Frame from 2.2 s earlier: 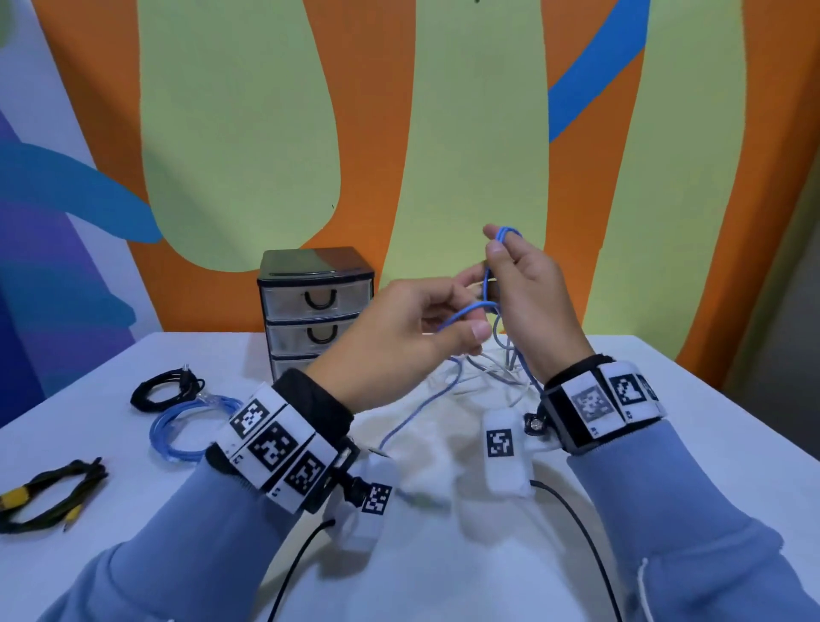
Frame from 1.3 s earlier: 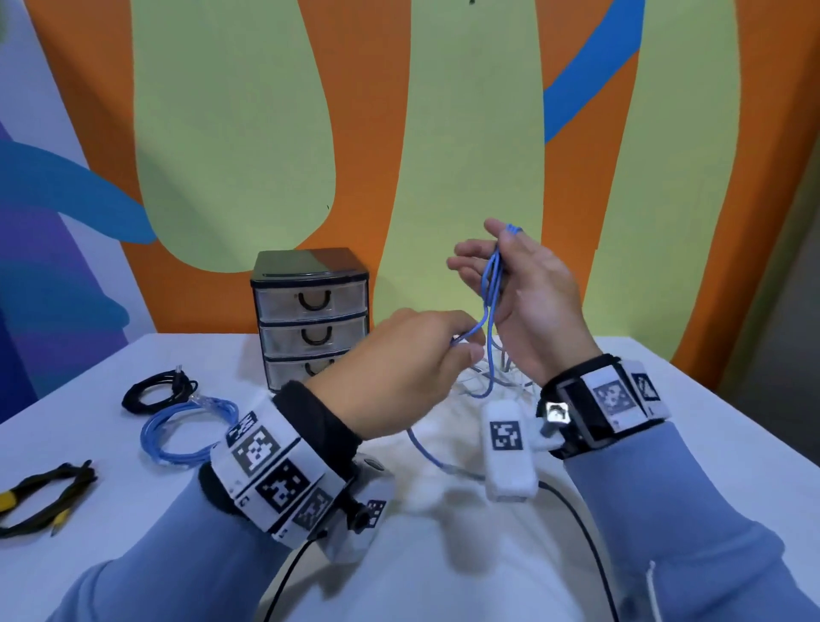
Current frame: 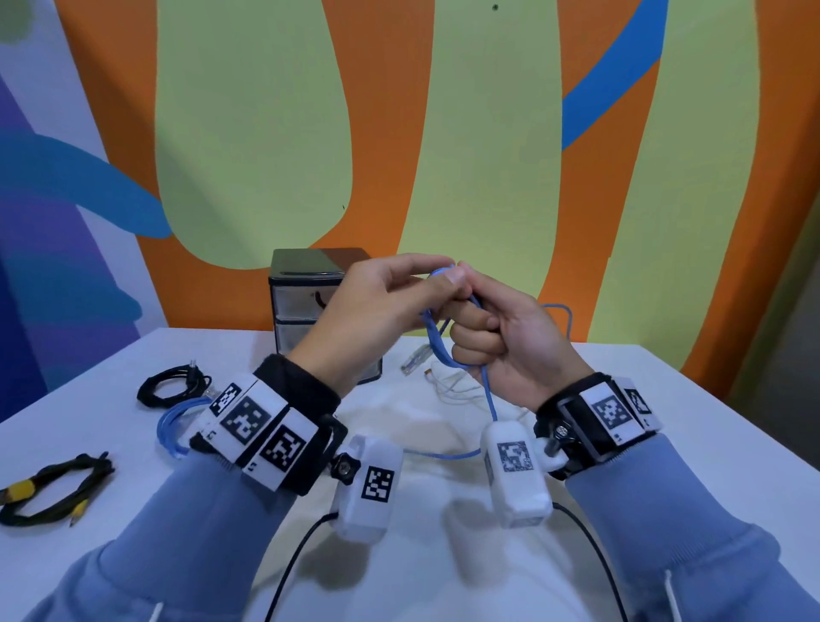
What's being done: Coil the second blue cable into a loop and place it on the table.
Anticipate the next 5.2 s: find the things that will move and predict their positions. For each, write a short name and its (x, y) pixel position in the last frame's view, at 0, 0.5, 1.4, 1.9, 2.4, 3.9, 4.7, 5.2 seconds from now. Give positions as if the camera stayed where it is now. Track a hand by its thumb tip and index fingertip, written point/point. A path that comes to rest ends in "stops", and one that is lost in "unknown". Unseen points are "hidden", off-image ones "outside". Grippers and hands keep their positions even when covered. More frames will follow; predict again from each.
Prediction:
blue network cable: (446, 331) (434, 319) (480, 303) (456, 301) (456, 303) (433, 283) (510, 286) (447, 323)
left hand: (449, 280)/(458, 270) (421, 327)/(427, 282) (438, 299)/(432, 284) (417, 302)/(426, 306) (444, 308)/(444, 303) (411, 270)/(417, 246) (414, 333)/(405, 332) (441, 311)/(450, 302)
right hand: (462, 267)/(473, 301) (442, 267)/(422, 299) (496, 262)/(482, 266) (479, 256)/(481, 272) (479, 260)/(465, 275) (467, 260)/(447, 258) (536, 256)/(531, 264) (467, 276)/(448, 283)

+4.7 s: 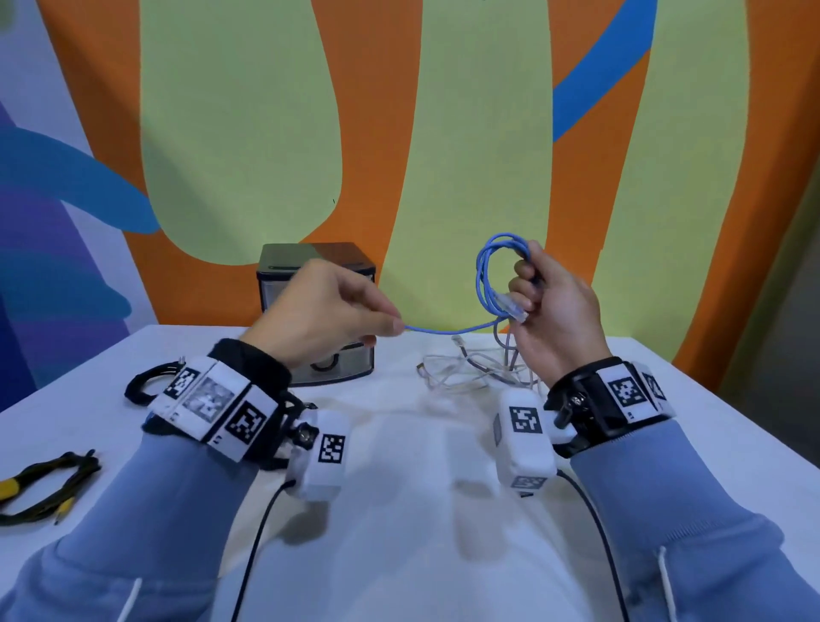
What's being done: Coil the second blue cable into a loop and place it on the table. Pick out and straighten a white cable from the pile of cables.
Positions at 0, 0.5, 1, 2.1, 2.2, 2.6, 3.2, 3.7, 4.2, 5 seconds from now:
blue network cable: (500, 278) (432, 317) (412, 289) (424, 283) (429, 286) (436, 294) (403, 308) (398, 299) (384, 294) (341, 396)
left hand: (403, 327)/(394, 325) (429, 304)/(439, 295) (410, 283)/(386, 261) (375, 285)/(358, 266) (381, 271)/(350, 254) (441, 292)/(436, 275) (405, 287)/(408, 291) (389, 266)/(391, 251) (368, 254)/(362, 245) (340, 372)/(339, 371)
right hand: (526, 248)/(520, 256) (457, 269)/(437, 276) (454, 259)/(439, 284) (473, 249)/(464, 275) (478, 255)/(471, 280) (468, 251)/(458, 276) (421, 273)/(426, 269) (418, 290)/(415, 270) (428, 290)/(418, 275) (484, 404)/(484, 394)

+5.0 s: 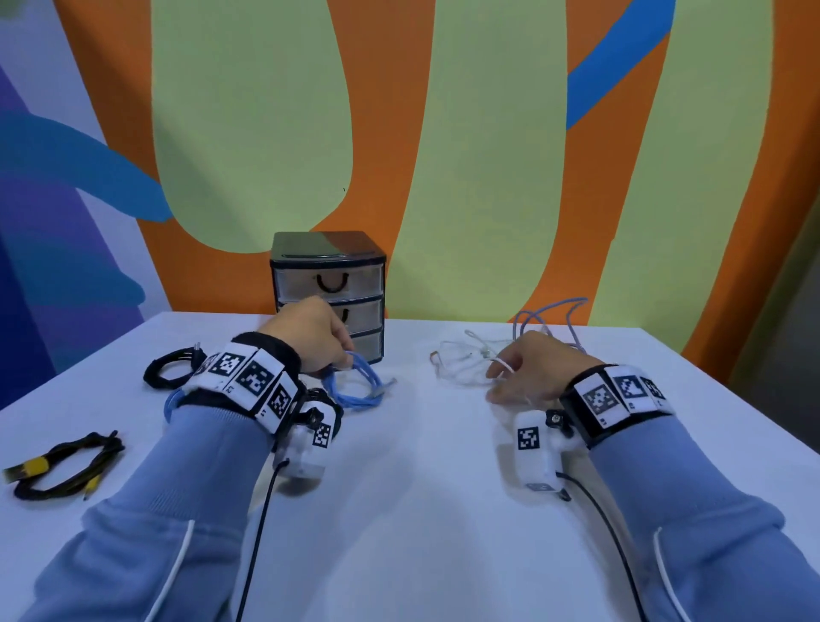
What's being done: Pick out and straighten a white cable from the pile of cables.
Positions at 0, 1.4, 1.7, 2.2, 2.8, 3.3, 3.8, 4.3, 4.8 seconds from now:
white USB cable: (466, 363) (419, 302) (429, 300) (508, 369) (436, 337) (485, 270) (468, 337) (458, 291) (534, 251)
left hand: (352, 359)/(350, 358) (365, 264)/(374, 259) (389, 258)/(391, 262) (521, 404)/(486, 453) (441, 275)/(441, 295) (457, 314)/(446, 338) (463, 346)/(467, 351) (429, 264)/(418, 288) (417, 303)/(400, 340)
right hand: (493, 391)/(493, 382) (491, 308)/(502, 326) (463, 267)/(450, 326) (478, 277)/(457, 283) (491, 263)/(455, 272) (528, 232)/(487, 234) (465, 290)/(447, 299) (478, 276)/(490, 301) (598, 230)/(559, 214)

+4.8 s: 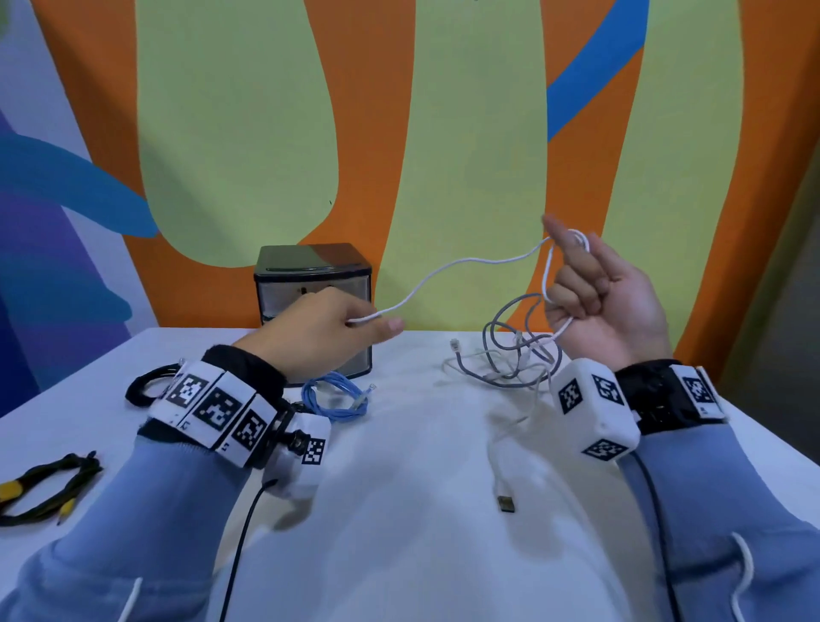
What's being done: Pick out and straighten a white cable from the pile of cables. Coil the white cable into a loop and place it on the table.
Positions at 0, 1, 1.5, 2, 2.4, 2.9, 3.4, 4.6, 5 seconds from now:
white USB cable: (512, 260) (439, 319) (432, 327) (434, 322) (433, 320) (473, 308) (434, 306) (451, 310) (448, 306)
left hand: (399, 314)/(384, 352) (394, 256)/(393, 287) (419, 288)/(421, 305) (411, 311)/(434, 299) (429, 334)/(431, 286) (409, 285)/(404, 294) (414, 309)/(421, 314) (431, 301)/(426, 294) (457, 310)/(436, 320)
right hand: (578, 238)/(539, 223) (445, 280)/(440, 308) (444, 275)/(443, 306) (451, 274)/(441, 302) (444, 287)/(426, 309) (498, 273)/(495, 298) (458, 277)/(448, 289) (475, 281)/(459, 305) (469, 274)/(454, 301)

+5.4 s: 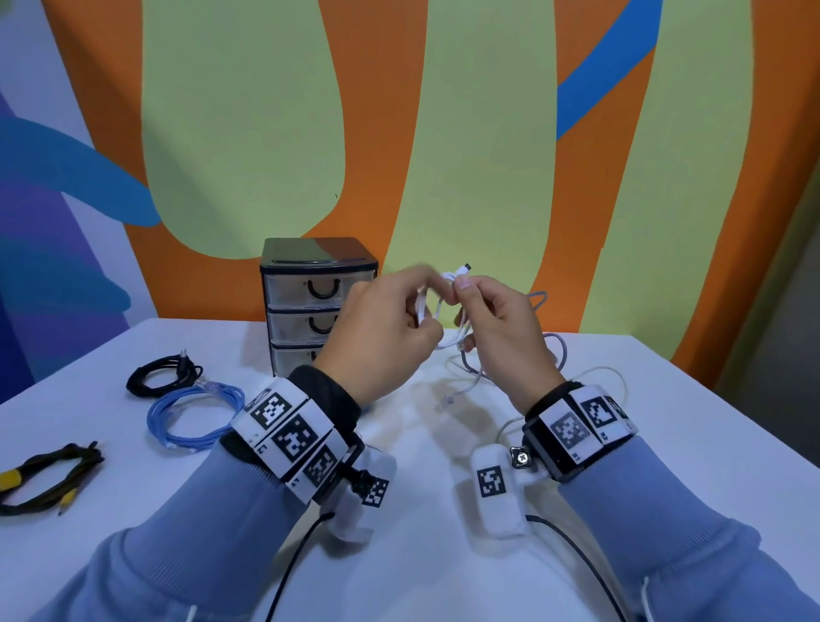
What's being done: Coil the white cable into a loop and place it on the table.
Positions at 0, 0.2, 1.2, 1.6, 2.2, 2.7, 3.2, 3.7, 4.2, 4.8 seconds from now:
white USB cable: (443, 308) (445, 301) (468, 296) (445, 281) (417, 280) (446, 260) (507, 253) (454, 280) (423, 296) (444, 286)
left hand: (430, 320)/(452, 293) (429, 305)/(450, 278) (429, 299)/(441, 319) (408, 298)/(412, 305) (398, 272)/(389, 235) (463, 309)/(415, 253) (413, 285)/(409, 296) (424, 265)/(428, 262) (418, 290)/(421, 301) (388, 276)/(392, 262)
right hand: (463, 275)/(445, 299) (467, 271)/(452, 302) (491, 271)/(474, 291) (484, 263)/(465, 282) (454, 286)/(433, 300) (486, 265)/(469, 280) (534, 256)/(526, 268) (488, 260)/(470, 278) (452, 269)/(433, 294) (484, 265)/(472, 275)

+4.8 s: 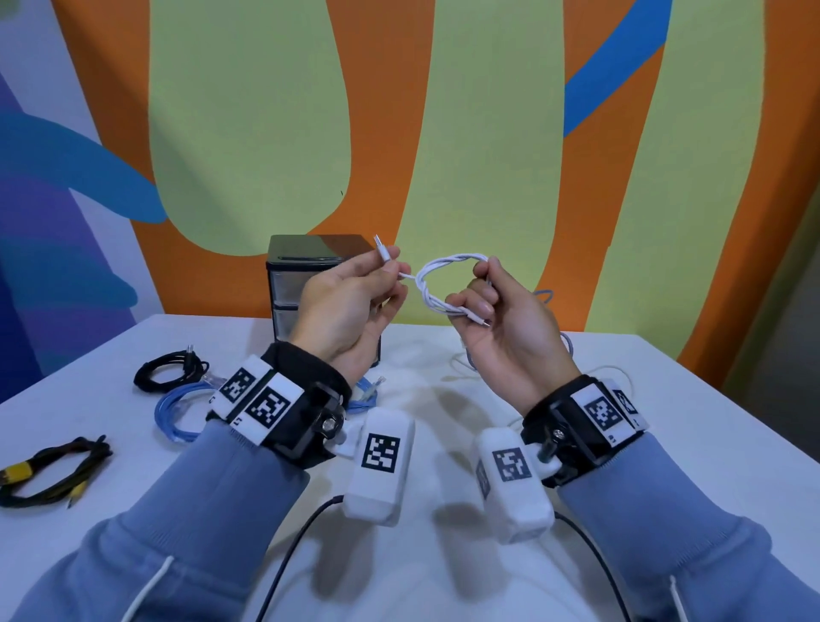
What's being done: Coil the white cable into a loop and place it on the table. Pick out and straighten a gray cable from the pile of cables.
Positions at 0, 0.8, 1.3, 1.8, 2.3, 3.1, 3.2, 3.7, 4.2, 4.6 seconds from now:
white USB cable: (451, 283) (434, 306) (436, 312) (441, 322) (386, 438) (378, 458) stops
gray cable: (559, 336) (559, 336) (559, 336) (559, 336) (559, 336) (565, 314) (564, 294) (503, 218) (502, 279) (497, 262)
left hand: (394, 273)/(398, 259) (416, 297)/(417, 278) (410, 284)/(425, 267) (432, 308)/(432, 291) (375, 403)/(382, 392) (517, 208)/(522, 240) (505, 164)/(512, 200) (421, 179)/(426, 203) (441, 203)/(438, 225) (467, 280)/(463, 287)
right hand: (491, 263)/(479, 273) (452, 276)/(427, 276) (452, 285)/(439, 288) (447, 297)/(436, 298) (539, 344)/(550, 314) (551, 297)/(546, 318) (546, 303)/(543, 326) (570, 303)/(562, 304) (539, 259)/(504, 278) (558, 194)/(523, 209)

